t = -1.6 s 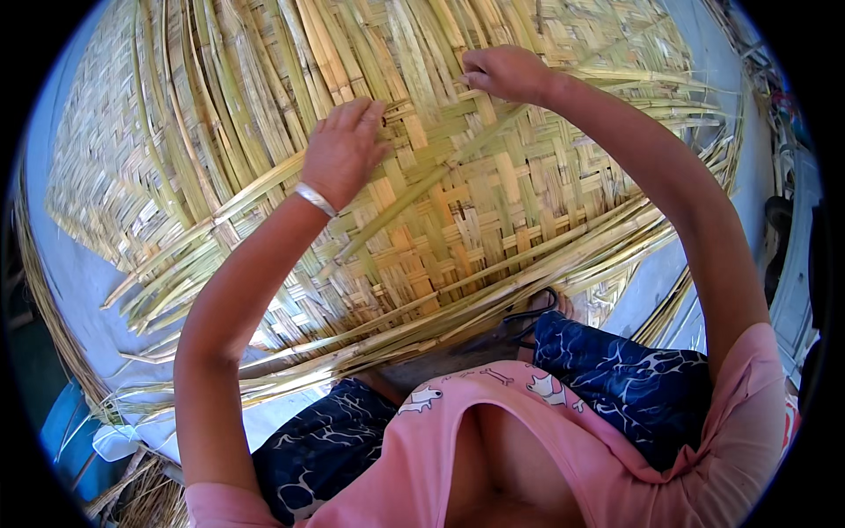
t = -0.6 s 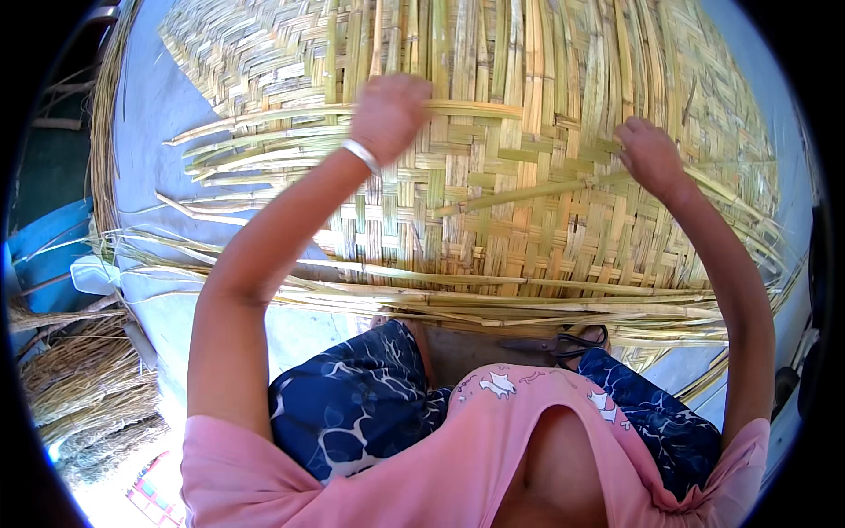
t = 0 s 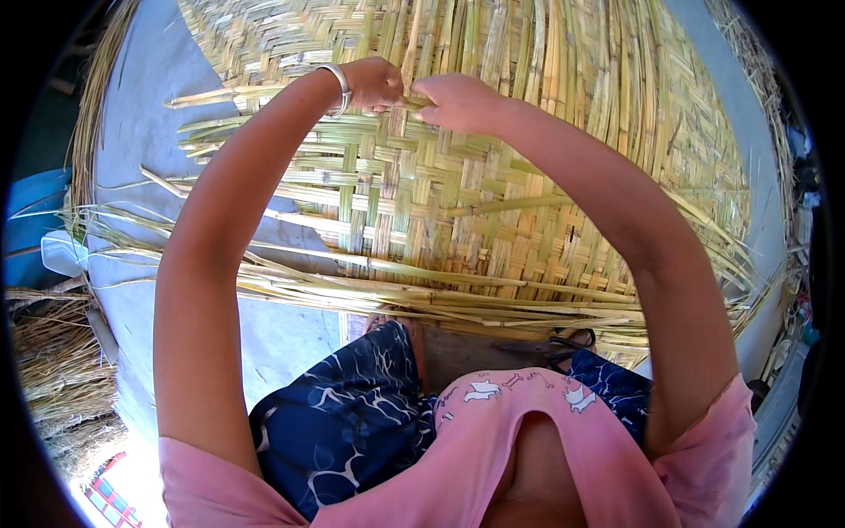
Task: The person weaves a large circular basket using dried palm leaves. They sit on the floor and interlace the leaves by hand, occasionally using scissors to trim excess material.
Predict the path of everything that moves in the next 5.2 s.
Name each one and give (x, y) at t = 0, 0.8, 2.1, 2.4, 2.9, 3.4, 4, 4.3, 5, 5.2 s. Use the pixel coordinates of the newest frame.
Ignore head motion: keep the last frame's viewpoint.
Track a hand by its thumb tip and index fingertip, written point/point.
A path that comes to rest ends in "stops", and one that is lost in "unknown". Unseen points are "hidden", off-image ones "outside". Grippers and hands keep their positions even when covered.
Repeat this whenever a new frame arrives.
long yellow-green weaving strip: (456, 112) (465, 109) (480, 92) (504, 119) (541, 131) (536, 128) (517, 127) (519, 121) (482, 113) (484, 115)
left hand: (404, 101)/(392, 102) (418, 78)/(409, 79) (411, 63)/(412, 70) (432, 135)/(430, 133) (488, 77)/(473, 67) (508, 72)/(492, 77) (420, 103)/(420, 90) (409, 100)/(409, 82) (401, 56)/(406, 48) (421, 40)/(416, 46)
right hand: (421, 112)/(425, 99) (436, 86)/(436, 87) (446, 72)/(443, 70) (464, 105)/(464, 102) (517, 104)/(519, 105) (511, 112)/(509, 108) (504, 120)/(507, 109) (515, 119)/(513, 109) (443, 101)/(457, 105) (451, 93)/(462, 101)

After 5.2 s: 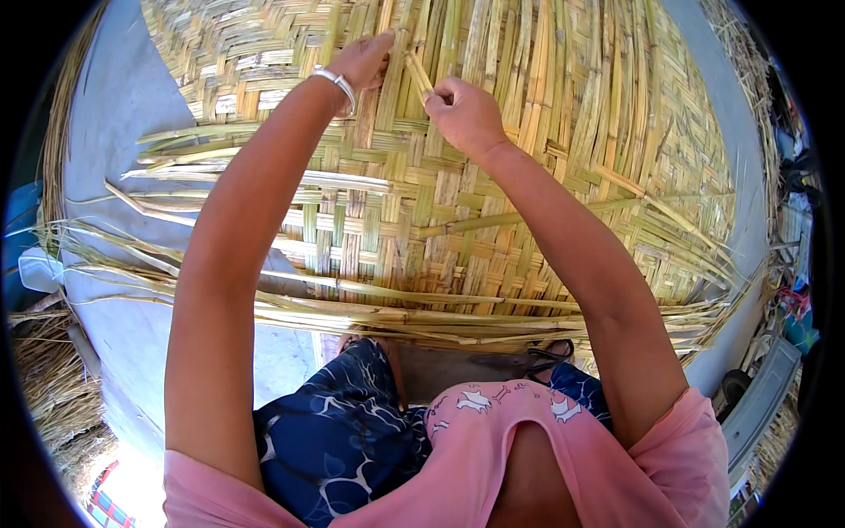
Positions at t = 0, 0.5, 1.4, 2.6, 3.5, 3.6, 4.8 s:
long yellow-green weaving strip: (462, 121) (468, 119) (486, 129) (432, 122) stops
tapered yellow-green strip: hidden hidden (250, 135) (291, 140) (288, 143) (293, 148) (338, 58)
left hand: (394, 35)/(388, 40) (409, 72)/(398, 68) (352, 111)/(354, 94) (282, 136)/(293, 151) (311, 167)/(330, 150) (312, 172)/(330, 153) (313, 60)/(319, 64)
right hand: (425, 96)/(438, 104) (433, 97)/(437, 104) (442, 149)/(431, 127) (417, 188)/(411, 201) (371, 218)/(375, 220) (370, 227)/(374, 226) (395, 188)/(409, 189)

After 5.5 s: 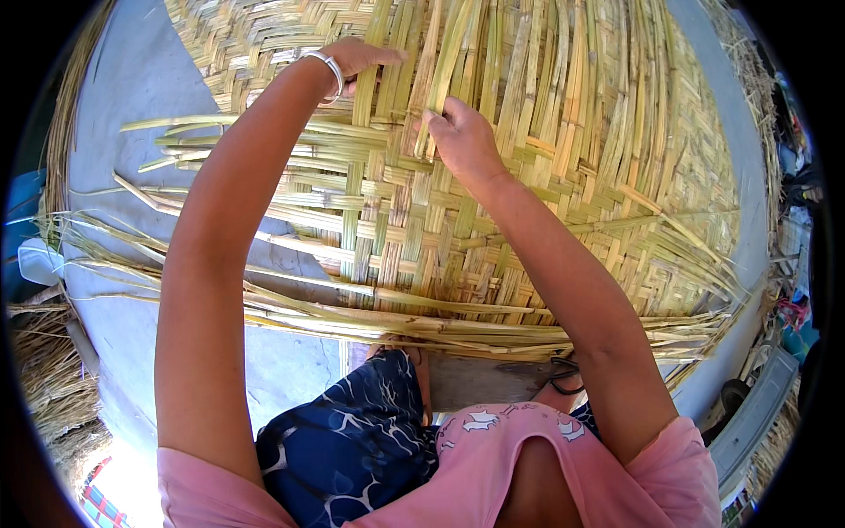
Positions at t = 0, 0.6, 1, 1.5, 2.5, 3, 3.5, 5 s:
tapered yellow-green strip: (462, 20) (386, 50) (290, 51) (292, 100) (289, 97) (288, 99) (291, 102) (293, 109)
left hand: (402, 62)/(385, 67) (382, 43)/(387, 35) (314, 63)/(319, 53) (309, 98)/(304, 92) (395, 128)/(377, 70) (355, 89)/(337, 81) (344, 101)/(339, 92) (424, 91)/(409, 96)
right hand: (427, 115)/(441, 131) (421, 116)/(422, 124) (426, 115)/(437, 133) (416, 104)/(435, 120) (420, 121)/(437, 132) (419, 119)/(443, 130) (419, 121)/(440, 130) (456, 68)/(463, 73)

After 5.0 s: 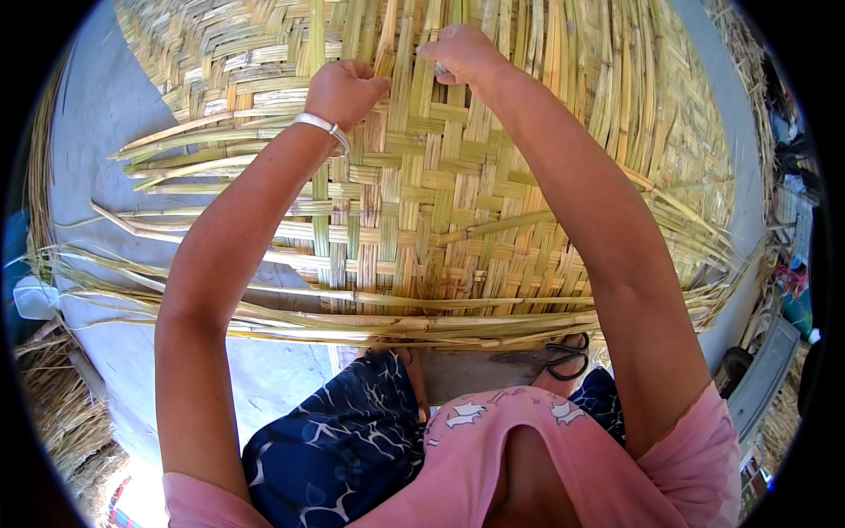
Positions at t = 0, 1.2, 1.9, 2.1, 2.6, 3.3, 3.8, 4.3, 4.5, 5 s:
long yellow-green weaving strip: hidden (509, 114) (509, 114) (509, 114) (509, 114) (564, 137) (549, 77) (506, 72) (499, 88) (494, 96)
left hand: (386, 79)/(371, 86) (377, 102)/(384, 81) (391, 142)/(385, 108) (392, 149)/(382, 110) (390, 165)/(385, 133) (608, 162)/(599, 152) (622, 162)/(612, 155) (605, 130)/(598, 124) (611, 132)/(605, 127) (628, 129)/(620, 128)
right hand: (419, 50)/(428, 54) (442, 113)/(440, 84) (437, 153)/(427, 120) (489, 216)/(468, 193) (655, 222)/(649, 206) (687, 195)/(683, 188) (725, 158)/(725, 139) (645, 138)/(644, 132) (649, 140)/(642, 136) (686, 143)/(674, 135)

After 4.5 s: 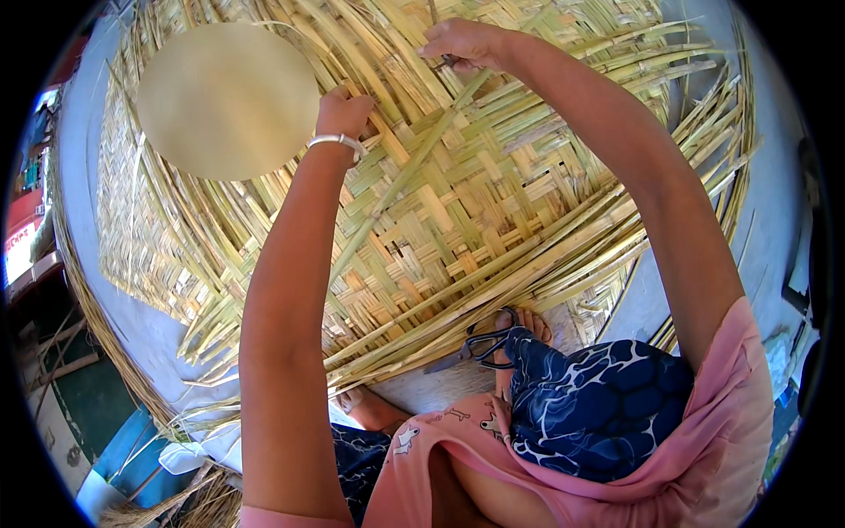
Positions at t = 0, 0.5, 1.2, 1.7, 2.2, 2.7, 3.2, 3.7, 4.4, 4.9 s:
long yellow-green weaving strip: (362, 108) (363, 119) (383, 126) (369, 128) (410, 110) (424, 118) (415, 115) (433, 90) hidden hidden
thick bundle of long green-yellow strips: (495, 288) (495, 288) (495, 288) (495, 288) (495, 288) (495, 288) (495, 288) (495, 288) (460, 303) (464, 301)
left hand: (370, 101)/(369, 99) (376, 80)/(383, 82) (388, 89)/(393, 89) (381, 92)/(389, 85) (380, 96)/(382, 90) (400, 154)/(387, 130) (405, 157)/(392, 130) (414, 155)/(397, 128) (408, 379)/(388, 331) (379, 371)/(378, 340)
right hand: (417, 52)/(423, 50) (422, 14)/(412, 22) (371, 54)/(369, 53) (362, 52)/(362, 55) (489, 34)/(494, 37) (495, 44)/(497, 45) (559, 13)/(555, 21) (748, 93)/(747, 90) (557, 285)/(520, 244) (571, 287)/(524, 254)

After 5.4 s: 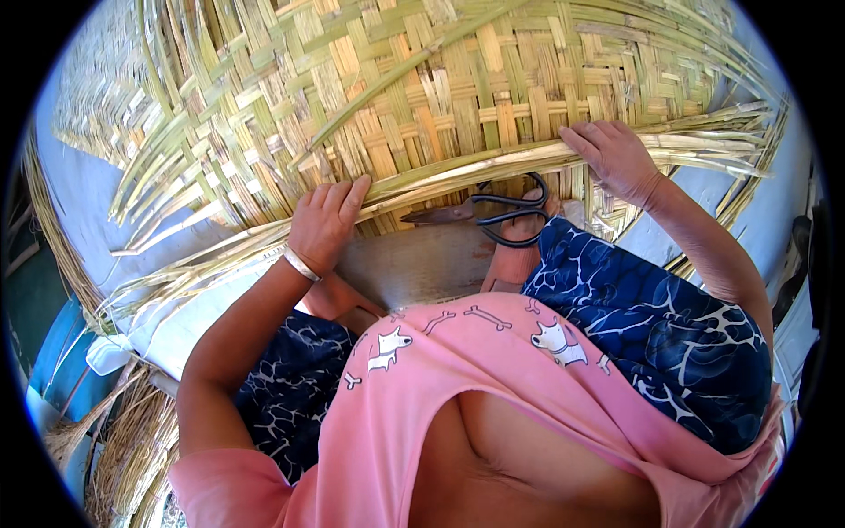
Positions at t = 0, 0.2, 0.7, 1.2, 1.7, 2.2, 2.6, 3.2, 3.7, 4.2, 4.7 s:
thick bundle of long green-yellow strips: (462, 172) (444, 94) (450, 46) (452, 38) (568, 13) (576, 28) stops
short pale brown strip offcut: hidden (549, 145) (549, 145) (549, 145) (549, 145) (556, 150) (610, 165) (659, 183) (680, 168) stops
single thin tan strip: hidden hidden (725, 138) (725, 138) (725, 138) (725, 138) (725, 138) (677, 176) (690, 191) (675, 195) (675, 195)
slim bundle of long tan strips: hidden hidden hidden (708, 240) (708, 240) (708, 240) (708, 240) (708, 240) (708, 240) (696, 248) (670, 220)
left hand: (347, 209)/(364, 173) (295, 137)/(315, 95) (315, 103)/(327, 44) (238, 284)/(226, 241) (389, 66)/(403, 15) (437, 48)/(452, 18) (434, 56)/(460, 21) outside outside outside outside
right hand: (596, 161)/(566, 126) (607, 90)/(582, 61) (594, 34)/(568, 0) (575, 27)/(558, 12) (503, 22)/(507, 22) (569, 168)/(570, 145) (591, 202)/(593, 185) (654, 183)/(656, 190) (684, 197)/(677, 197) (675, 251)/(686, 262) (655, 247)/(648, 250)

